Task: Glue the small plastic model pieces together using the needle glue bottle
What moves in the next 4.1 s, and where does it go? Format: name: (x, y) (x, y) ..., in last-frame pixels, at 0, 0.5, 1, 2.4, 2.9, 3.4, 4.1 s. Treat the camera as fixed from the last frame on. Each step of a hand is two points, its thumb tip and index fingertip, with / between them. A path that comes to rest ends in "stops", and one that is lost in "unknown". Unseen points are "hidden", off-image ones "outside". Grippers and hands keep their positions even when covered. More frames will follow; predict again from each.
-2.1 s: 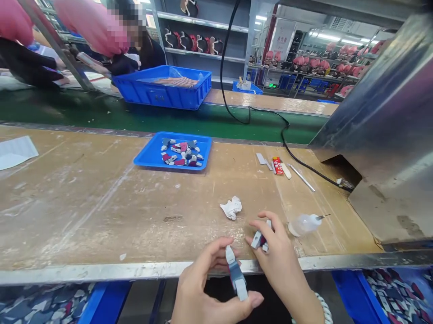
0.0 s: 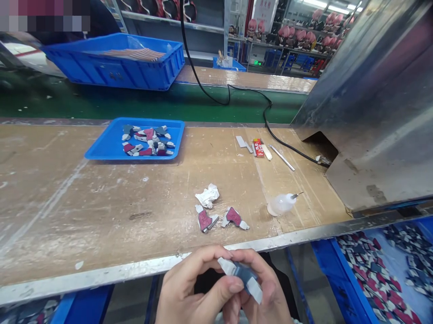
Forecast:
maroon, grey and white model piece: (242, 277) (246, 277) (256, 272) (240, 270) (241, 260) (245, 257) (250, 221)
left hand: (237, 274)/(230, 261) (244, 280)/(231, 271) (232, 262)/(229, 249) (223, 268)/(233, 250) (226, 260)/(233, 237) unknown
right hand: (269, 292)/(222, 262) (283, 277)/(226, 264) (279, 287)/(244, 262) (237, 286)/(233, 262) (240, 274)/(236, 256) (248, 271)/(243, 248) (249, 233)/(252, 216)

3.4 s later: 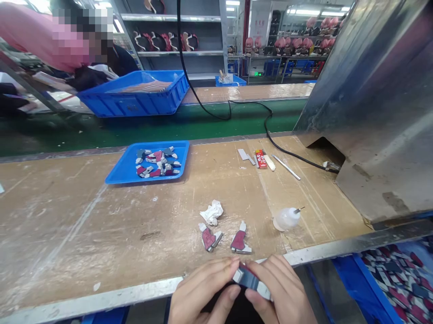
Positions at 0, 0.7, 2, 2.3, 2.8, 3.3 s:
maroon, grey and white model piece: (209, 238) (205, 247) (243, 274) (234, 263) (234, 253) (235, 255)
maroon, grey and white model piece: (250, 280) (256, 238) (241, 222) stops
right hand: (251, 297)/(247, 269) (256, 251)/(258, 232) (240, 276)/(238, 263) (290, 252)/(305, 240) (283, 226)/(287, 213) (290, 238)/(292, 216)

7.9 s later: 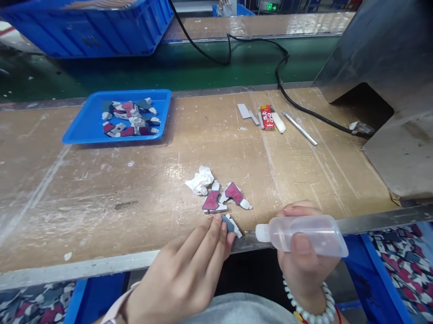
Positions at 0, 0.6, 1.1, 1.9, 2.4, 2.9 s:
needle glue bottle: (303, 236) (297, 233) (293, 228) (322, 213) (295, 203) (295, 203)
maroon, grey and white model piece: (230, 225) (228, 223) (227, 222) (229, 226) (223, 302) outside
left hand: (228, 240)/(227, 235) (220, 235)/(223, 237) (220, 236)/(222, 244) (214, 243)/(224, 229) outside/(218, 286) outside
right hand: (288, 232)/(287, 218) (260, 234)/(276, 218) (256, 230)/(271, 216) (313, 214)/(322, 213) (301, 224)/(324, 203) outside/(233, 305)

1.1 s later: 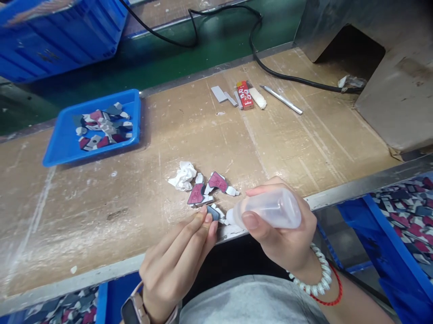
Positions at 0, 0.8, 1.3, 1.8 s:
needle glue bottle: (267, 210) (296, 188) (268, 182) (268, 182)
maroon, grey and white model piece: (215, 213) (214, 218) (194, 298) outside
left hand: (209, 228)/(211, 236) (203, 237)/(209, 222) outside/(193, 282) unknown
right hand: (233, 219)/(249, 201) (293, 190)/(307, 187) (284, 202)/(308, 176) outside/(227, 291)

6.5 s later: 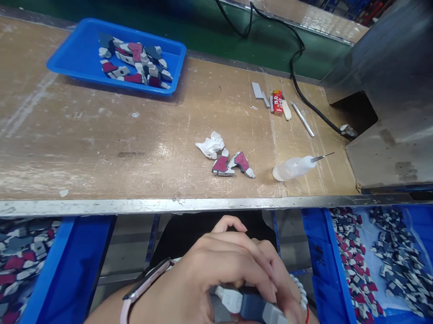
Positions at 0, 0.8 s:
maroon, grey and white model piece: (250, 306) (244, 293)
right hand: outside/(257, 292) outside/(249, 257)

